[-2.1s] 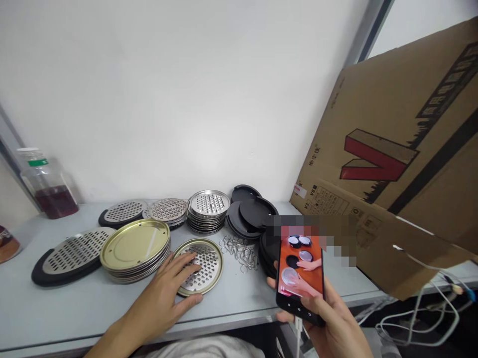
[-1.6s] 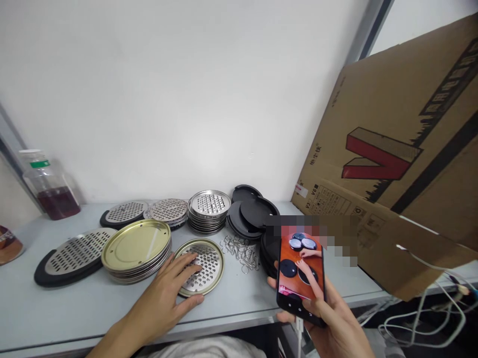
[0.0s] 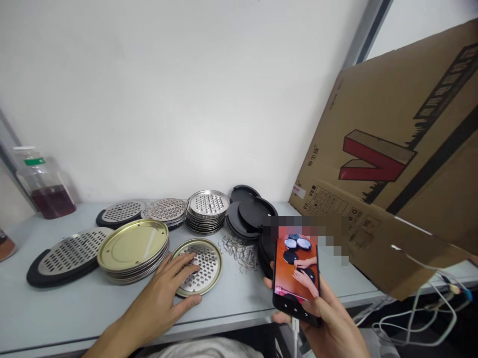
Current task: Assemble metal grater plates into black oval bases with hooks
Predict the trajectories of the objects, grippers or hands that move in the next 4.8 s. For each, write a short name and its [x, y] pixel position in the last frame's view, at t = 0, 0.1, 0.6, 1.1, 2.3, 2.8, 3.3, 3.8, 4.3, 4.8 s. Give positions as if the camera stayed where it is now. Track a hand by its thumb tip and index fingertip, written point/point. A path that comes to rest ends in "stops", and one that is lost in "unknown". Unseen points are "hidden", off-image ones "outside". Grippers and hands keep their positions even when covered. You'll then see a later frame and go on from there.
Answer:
black smartphone: [297, 272] [297, 272] [297, 272] [297, 272] [308, 293] [348, 278] [324, 255] [319, 253] stops
right hand: [300, 288]/[294, 257] [301, 289]/[293, 258] [301, 290]/[290, 257] [303, 288]/[289, 258] [319, 265]/[287, 261] [343, 255]/[335, 255] [314, 234]/[315, 228] [299, 236]/[295, 231] [305, 237]/[299, 228] [334, 264]/[326, 256]

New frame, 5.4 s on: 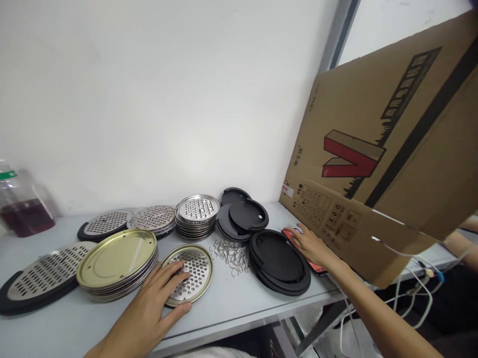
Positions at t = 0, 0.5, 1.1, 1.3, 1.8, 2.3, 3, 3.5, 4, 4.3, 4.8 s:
right hand: [293, 236]/[285, 230] [295, 237]/[287, 229] [326, 263]/[319, 256] [317, 267]/[308, 259] [329, 270]/[326, 262] [327, 280]/[325, 271] [316, 267]/[318, 256] [311, 264]/[315, 249] [312, 265]/[315, 251] [319, 259]/[322, 242] [220, 261]/[209, 241]

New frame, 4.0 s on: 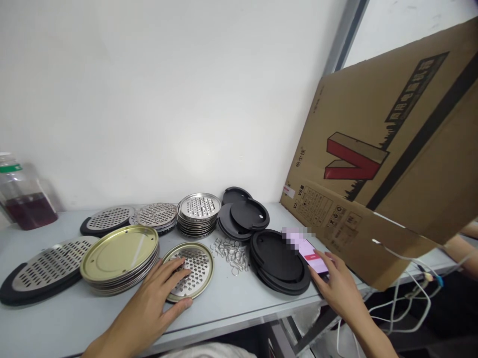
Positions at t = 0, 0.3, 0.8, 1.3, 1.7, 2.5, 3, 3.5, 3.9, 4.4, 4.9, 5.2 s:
gold-rimmed tray with toothed insert: [188, 271] [188, 271] [188, 271] [186, 278] [189, 279] stops
left hand: [185, 298]/[190, 271] [186, 298]/[190, 272] [184, 308]/[191, 278] [185, 315]/[190, 275] [184, 324]/[177, 252] [184, 333]/[186, 275] [185, 333]/[185, 278] [184, 332]/[186, 274] [184, 331]/[186, 275] [184, 332]/[186, 273] [182, 327]/[186, 269] [183, 326]/[186, 269]
right hand: [311, 265]/[315, 252] [319, 259]/[323, 243] [221, 259]/[210, 239] [217, 276]/[201, 271] [215, 277]/[203, 275] [212, 286]/[198, 269] [214, 278]/[202, 260] [218, 279]/[201, 258] [217, 275]/[203, 256] [218, 273]/[206, 255] [209, 228]/[206, 219] [207, 221]/[202, 222]

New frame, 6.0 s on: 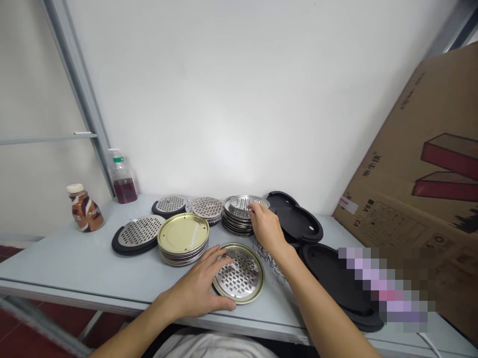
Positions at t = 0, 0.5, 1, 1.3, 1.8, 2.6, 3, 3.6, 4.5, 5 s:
silver perforated grater plate: [248, 204] [256, 217] [243, 269] stops
black oval plastic base: [300, 224] [300, 224] [300, 224] [300, 224] [300, 224] [300, 224] [300, 224] [300, 224] [298, 223] [315, 275]
left hand: [232, 311]/[233, 262] [229, 308]/[226, 245] [223, 303]/[218, 242] [224, 306]/[221, 245] [223, 305]/[223, 247] [222, 304]/[225, 257] [222, 304]/[225, 256] [222, 303]/[226, 256] [226, 307]/[227, 257] [226, 310]/[228, 257]
right hand: [253, 212]/[246, 208] [275, 229]/[275, 227] [262, 257]/[261, 250] [259, 265]/[259, 252] [259, 296]/[257, 261] [257, 298]/[255, 263] [257, 297]/[254, 263] [259, 293]/[256, 261] [313, 229]/[311, 232] [341, 277]/[330, 265]

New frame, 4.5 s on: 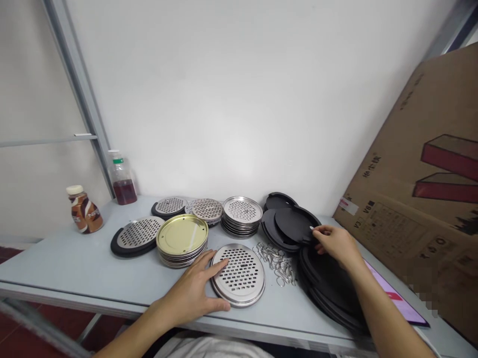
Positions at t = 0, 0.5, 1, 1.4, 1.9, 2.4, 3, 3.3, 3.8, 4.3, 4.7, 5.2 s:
silver perforated grater plate: [238, 272] [240, 274] [230, 280] [231, 276] [235, 278] [236, 274] [236, 272] [238, 272] [239, 274] [239, 274] [239, 272] [245, 262]
black oval plastic base: [298, 225] [316, 278] [312, 318] [266, 285] [264, 286] [256, 282] [250, 279] [249, 279] [248, 279] [247, 279] [247, 278] [253, 265]
left hand: [225, 310]/[226, 259] [225, 313]/[228, 260] [216, 322]/[220, 272] [219, 315]/[222, 269] [221, 318]/[228, 273] [224, 314]/[231, 271] [223, 298]/[222, 254] [225, 302]/[223, 252] [226, 301]/[225, 252] [226, 302]/[225, 258] [226, 302]/[226, 258] [227, 306]/[229, 255]
right hand: [313, 231]/[312, 234] [342, 281]/[330, 268] [323, 305]/[312, 290] [281, 281]/[276, 270] [277, 287]/[276, 267] [270, 282]/[269, 270] [263, 305]/[268, 261] [261, 305]/[267, 261] [260, 304]/[266, 259] [267, 285]/[269, 258] [267, 283]/[265, 262] [272, 278]/[276, 253]

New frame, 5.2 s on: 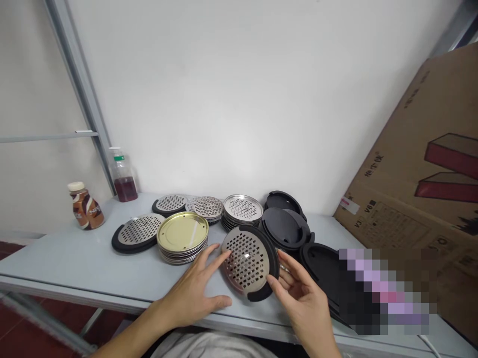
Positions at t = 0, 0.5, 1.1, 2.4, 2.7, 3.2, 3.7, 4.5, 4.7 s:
black oval plastic base: [252, 263] [239, 277] [234, 277] [237, 285] stops
small metal hook: hidden hidden hidden hidden hidden hidden [262, 252] [233, 257] [236, 259]
left hand: [227, 302]/[228, 252] [215, 272]/[219, 243] [224, 296]/[222, 255] [261, 248]/[259, 241] [261, 248]/[258, 241] [263, 251]/[260, 244] [263, 254]/[258, 252] [232, 261]/[233, 256] [232, 262]/[235, 258]
right hand: [271, 275]/[276, 251] [254, 318]/[242, 300] [255, 316]/[228, 303] [270, 266]/[266, 270] [272, 268]/[266, 272] [276, 277]/[268, 273] [278, 279]/[267, 270] [240, 257]/[234, 259] [243, 261]/[235, 261]

